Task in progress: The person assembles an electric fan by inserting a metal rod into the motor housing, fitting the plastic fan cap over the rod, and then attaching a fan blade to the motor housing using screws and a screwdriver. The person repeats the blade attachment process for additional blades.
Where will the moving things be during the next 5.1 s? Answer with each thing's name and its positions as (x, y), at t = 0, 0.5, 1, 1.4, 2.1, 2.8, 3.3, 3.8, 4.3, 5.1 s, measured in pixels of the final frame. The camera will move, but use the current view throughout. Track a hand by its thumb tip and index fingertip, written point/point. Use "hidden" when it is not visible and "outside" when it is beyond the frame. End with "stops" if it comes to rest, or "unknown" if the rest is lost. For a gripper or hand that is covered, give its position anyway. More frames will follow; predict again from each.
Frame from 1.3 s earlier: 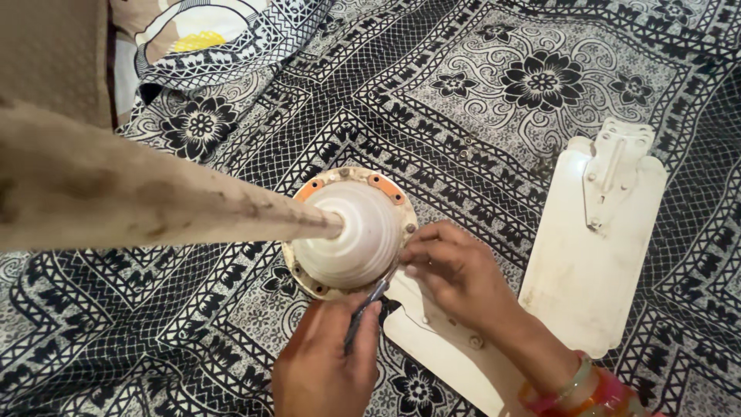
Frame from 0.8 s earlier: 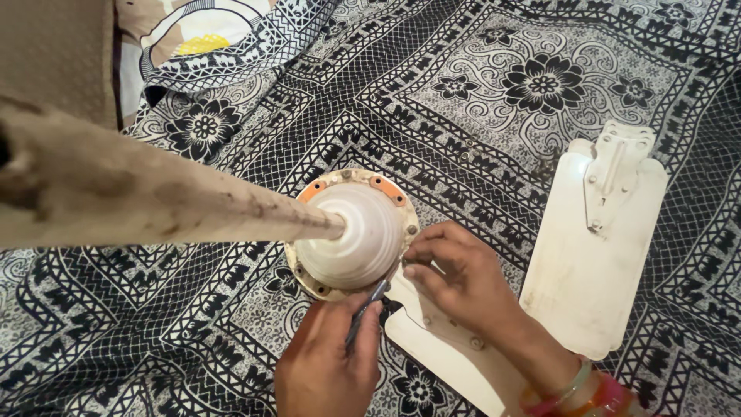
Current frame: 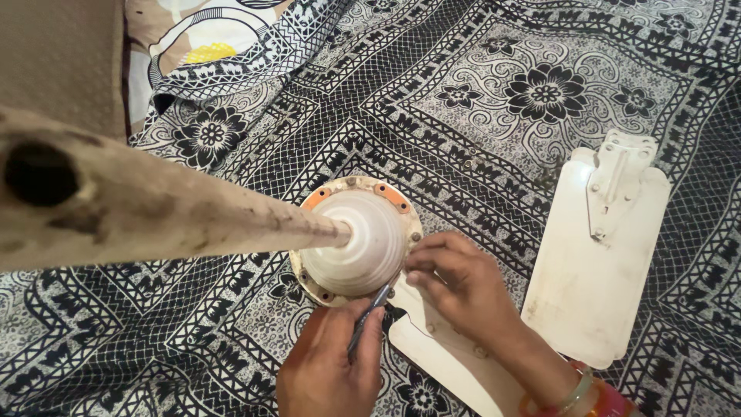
dark blue screwdriver: (370, 310) (373, 310) (372, 308) (372, 309) (371, 309) (376, 306) (384, 298) hidden hidden hidden
left hand: (377, 317)/(365, 303) (378, 317)/(366, 303) (377, 317)/(364, 302) (377, 318)/(364, 303) (376, 318)/(364, 300) (380, 319)/(367, 302) (382, 314)/(371, 300) (400, 278)/(397, 278) (448, 274)/(446, 276) (427, 292)/(435, 284)
right hand: (410, 278)/(406, 263) (409, 278)/(411, 265) (410, 279)/(409, 263) (407, 278)/(410, 264) (408, 281)/(410, 264) (417, 276)/(416, 259) (412, 288)/(407, 265) (416, 282)/(411, 262) (433, 273)/(430, 259) (432, 273)/(424, 263)

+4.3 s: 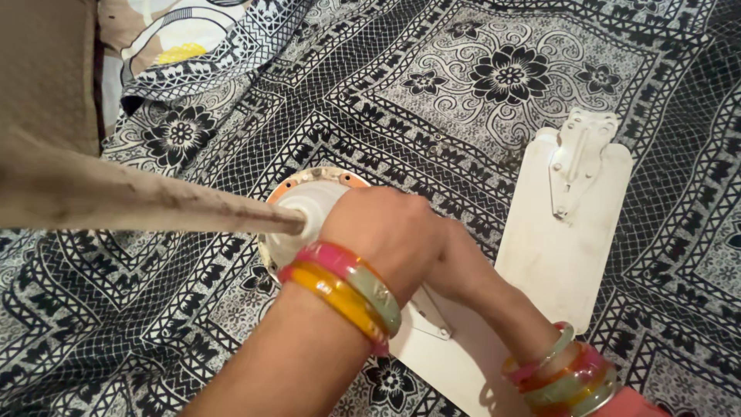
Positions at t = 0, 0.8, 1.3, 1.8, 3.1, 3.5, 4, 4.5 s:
left hand: (404, 252)/(404, 254) (380, 269)/(391, 262) (394, 247)/(379, 241) (385, 257)/(377, 257) (386, 264)/(382, 262) (390, 246)/(382, 248) (380, 244)/(377, 249) (391, 231)/(375, 215)
right hand: (403, 255)/(401, 241) (397, 253)/(388, 244) (399, 263)/(387, 254) (383, 258)/(383, 251) (393, 285)/(396, 248) (394, 274)/(392, 248) (392, 266)/(393, 243) (394, 251)/(383, 242)

